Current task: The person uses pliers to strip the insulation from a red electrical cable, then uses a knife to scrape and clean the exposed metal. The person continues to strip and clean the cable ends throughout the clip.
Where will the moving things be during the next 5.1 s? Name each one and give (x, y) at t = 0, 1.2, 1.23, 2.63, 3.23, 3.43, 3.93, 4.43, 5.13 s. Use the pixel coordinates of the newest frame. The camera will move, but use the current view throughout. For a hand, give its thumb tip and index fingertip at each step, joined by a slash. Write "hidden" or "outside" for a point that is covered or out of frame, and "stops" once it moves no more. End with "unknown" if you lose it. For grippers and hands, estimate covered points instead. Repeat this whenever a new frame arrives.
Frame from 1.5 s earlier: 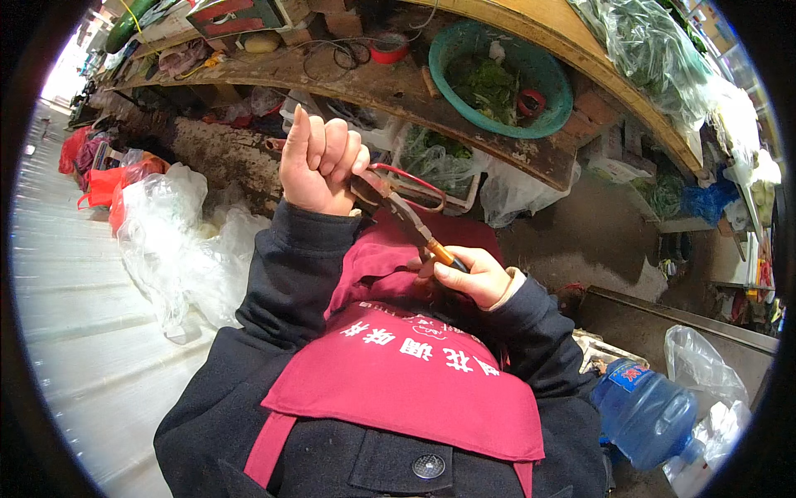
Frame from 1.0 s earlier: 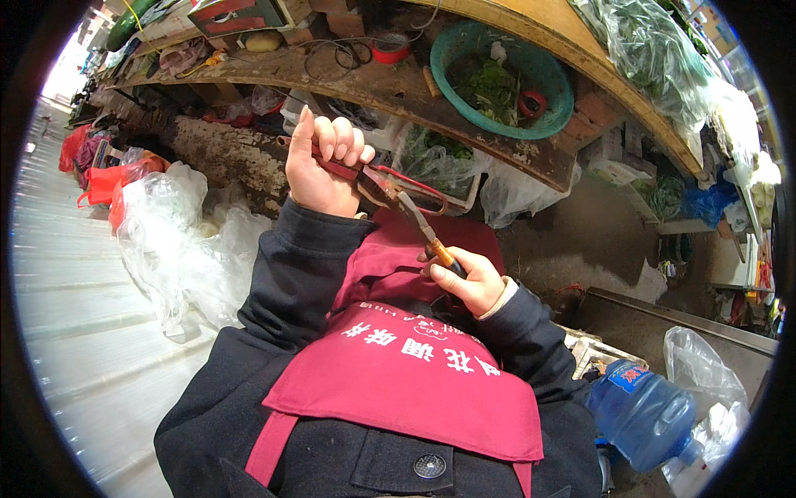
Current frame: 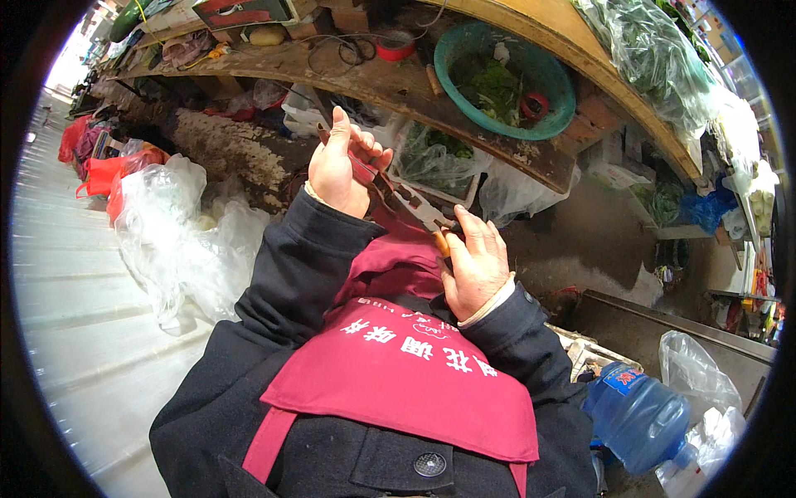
red-handled metal pruning shears: (381, 187) (381, 169) (381, 169) (412, 186) (433, 182) stops
pliers with orange and black handles: (434, 222) (437, 216) (437, 216) (460, 204) (467, 202) (464, 205) (459, 205) stops
left hand: (333, 113)/(352, 138) (355, 108)/(369, 140) (358, 109)/(372, 139) (362, 129)/(432, 145) (430, 214)/(440, 196) (430, 213)/(435, 195) (423, 209)/(429, 193) stops
right hand: (446, 266)/(448, 234) (442, 246)/(450, 235) (442, 247)/(451, 236) (437, 240)/(433, 225) (456, 230)/(443, 223) (453, 230)/(440, 224) (439, 240)/(435, 234) (434, 244)/(431, 236) (434, 236)/(431, 235)

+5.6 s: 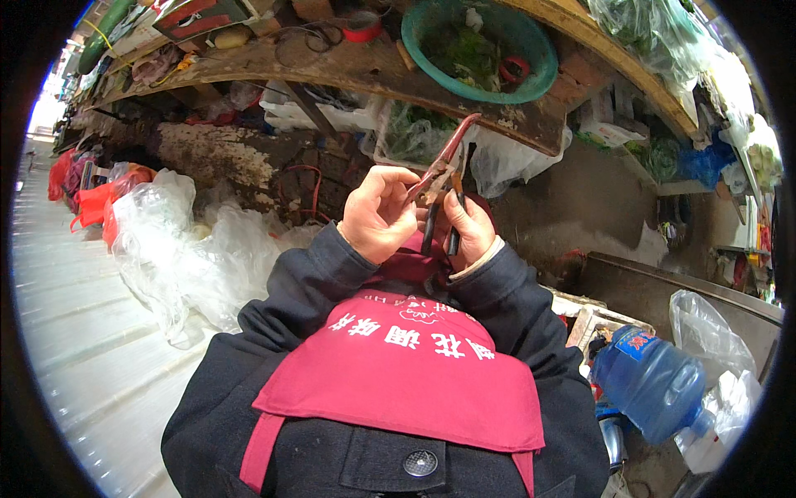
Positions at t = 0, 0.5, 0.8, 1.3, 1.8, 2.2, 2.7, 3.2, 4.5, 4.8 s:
red-handled metal pruning shears: (435, 177) (443, 195) (454, 188) (447, 185) (448, 187) (430, 187) (406, 172) (403, 174) (402, 192) (374, 224)
pliers with orange and black handles: (455, 187) (465, 192) (473, 200) (462, 206) (466, 207) (473, 183) (463, 214) (450, 216) (450, 229) (432, 244)
left hand: (415, 208)/(414, 177) (426, 220)/(428, 194) (417, 225)/(424, 185) (416, 216)/(427, 192) (418, 223)/(428, 197) (411, 219)/(427, 202) (397, 209)/(409, 191) (388, 200)/(393, 176) (402, 172)/(402, 158) (354, 132)/(361, 160)
right hand: (450, 193)/(426, 193) (459, 191)/(444, 182) (467, 190)/(458, 180) (461, 190)/(453, 184) (471, 182)/(459, 181) (457, 206)/(448, 188) (485, 264)/(465, 238) (473, 266)/(451, 232) (466, 263)/(472, 247) (461, 274)/(459, 258)

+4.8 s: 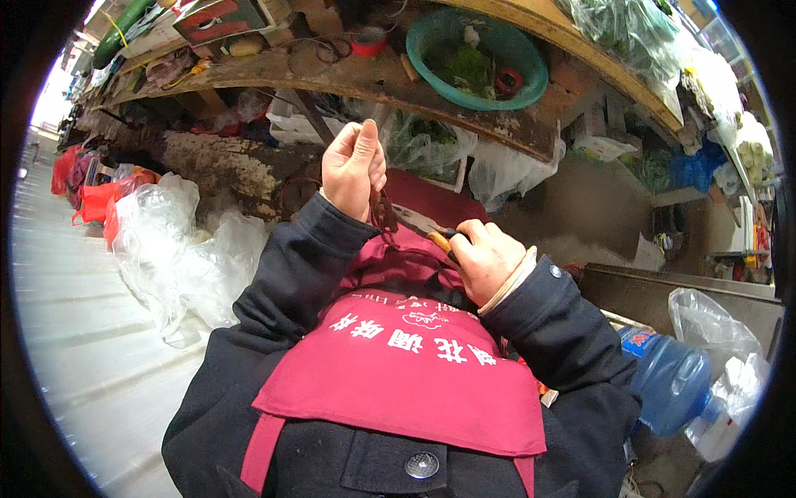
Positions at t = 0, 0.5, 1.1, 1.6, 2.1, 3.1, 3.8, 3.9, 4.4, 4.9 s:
red-handled metal pruning shears: (381, 207) (383, 216) (412, 218) (416, 218) (417, 221) (422, 229) (433, 238) (429, 236) (426, 234) (400, 199)
pliers with orange and black handles: (434, 232) (447, 231) (470, 235) (471, 232) (467, 240) (470, 246) (472, 240) (469, 244) (469, 256) (475, 254)
left hand: (366, 122)/(371, 147) (328, 129)/(342, 160) (380, 109)/(388, 154) (394, 124)/(395, 170) (410, 129)/(403, 171) (423, 148)/(408, 188) (429, 160)/(413, 197) (425, 158)/(411, 196) (422, 152)/(408, 194) (360, 104)/(355, 146)
right hand: (462, 260)/(460, 245) (475, 259)/(478, 242) (504, 267)/(505, 245) (503, 261)/(507, 242) (507, 264)/(500, 245) (501, 252)/(505, 241) (490, 244)/(487, 232) (489, 247)/(488, 235) (493, 274)/(500, 261) (480, 291)/(478, 277)

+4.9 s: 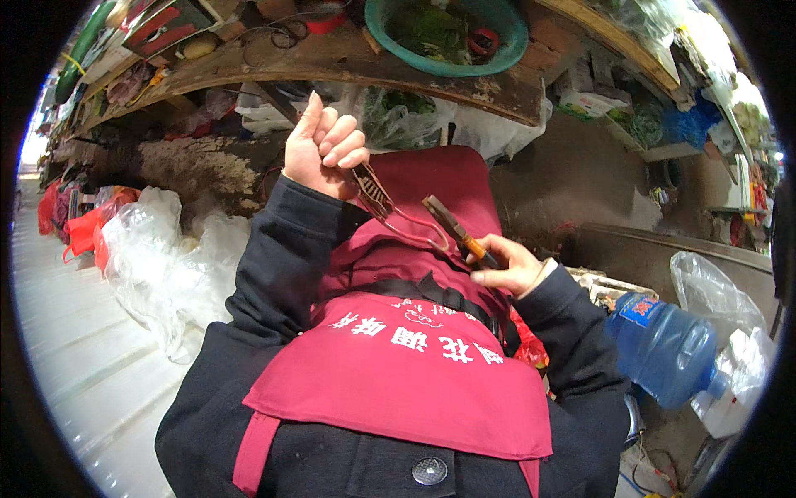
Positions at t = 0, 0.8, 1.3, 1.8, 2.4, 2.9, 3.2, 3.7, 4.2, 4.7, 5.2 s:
red-handled metal pruning shears: (372, 192) (362, 186) (353, 176) (353, 178) (364, 227) (370, 232) (371, 233) (374, 237) (377, 239) (382, 223) (394, 231)
pliers with orange and black handles: (463, 238) (455, 220) (434, 214) (430, 208) (435, 239) (439, 245) (443, 244) (440, 255) (439, 255) (443, 240) (450, 242)
left hand: (314, 93)/(314, 141) (273, 103)/(287, 153) (253, 106)/(272, 157) (256, 107)/(274, 158) (298, 137)/(307, 186) (297, 151)/(311, 201) (291, 156)/(309, 212) (313, 164)/(315, 217) (325, 168)/(322, 217) (303, 147)/(317, 191) (322, 144)/(328, 197)
right hand: (471, 277)/(469, 261) (471, 270)/(462, 234) (451, 269)/(442, 230) (458, 256)/(442, 217) (471, 266)/(462, 238) (478, 269)/(473, 227) (474, 263)/(468, 222) (453, 267)/(458, 246) (450, 269)/(448, 252) (464, 260)/(465, 238) (475, 262)/(473, 225)

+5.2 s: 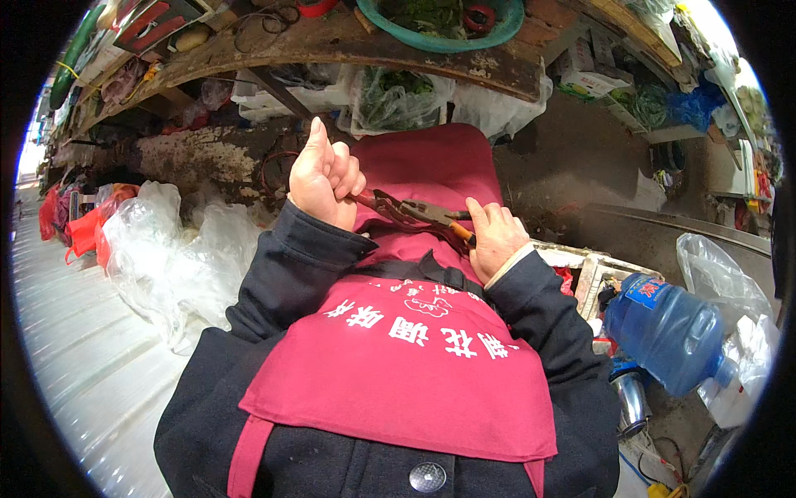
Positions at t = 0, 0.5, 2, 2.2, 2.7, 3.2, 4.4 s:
red-handled metal pruning shears: (388, 207) (391, 204) (392, 226) (388, 229) (362, 234) (426, 128) (375, 137)
pliers with orange and black handles: (449, 219) (447, 222) (471, 231) (474, 229) (461, 239) (470, 169) (432, 167)
left hand: (310, 120)/(319, 174) (329, 123)/(341, 172) (369, 127)/(363, 171) (371, 115)/(367, 170) (331, 94)/(331, 173) (402, 145)/(396, 118) (394, 160)/(391, 132)
right hand: (475, 240)/(472, 201) (474, 239)/(472, 217) (487, 253)/(488, 227) (487, 250)/(485, 225) (465, 254)/(464, 238) (465, 183)/(475, 178) (458, 193)/(459, 160)

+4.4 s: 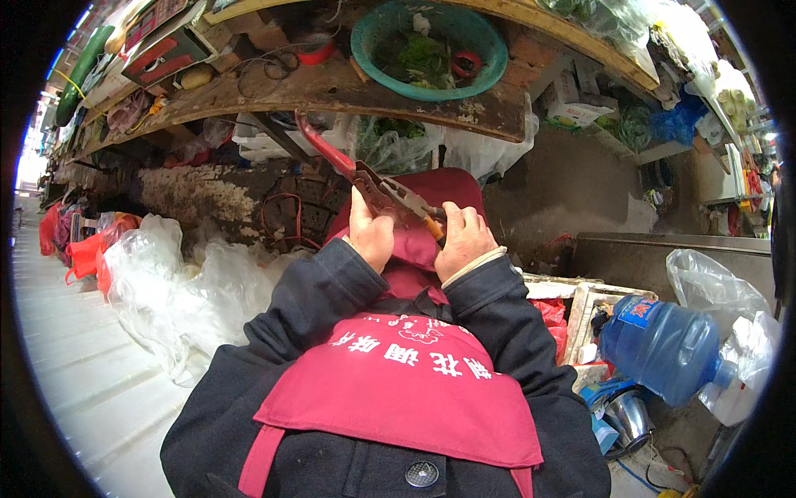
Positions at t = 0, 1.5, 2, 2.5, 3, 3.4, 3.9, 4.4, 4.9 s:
red-handled metal pruning shears: (372, 187) (369, 196) (373, 193) (371, 212) (374, 211) (374, 201) (367, 177) (353, 166) (351, 167)
pliers with orange and black handles: (425, 213) (425, 224) (433, 219) (435, 231) (434, 238) (458, 213) (429, 239) (407, 230) (399, 225)
left hand: (390, 208)/(387, 182) (404, 220)/(413, 198) (403, 213)/(421, 190) (348, 187)/(379, 186) (355, 171)/(382, 186) (339, 145)/(384, 167) (327, 129)/(358, 139) (297, 118)/(328, 140) (295, 121)/(323, 138)
right hand: (450, 236)/(450, 205) (446, 251)/(446, 220) (450, 240)/(455, 202) (462, 250)/(459, 213) (440, 258)/(454, 248) (450, 240)/(448, 240) (437, 281)/(428, 265) (427, 282)/(410, 257) (430, 277)/(408, 251)

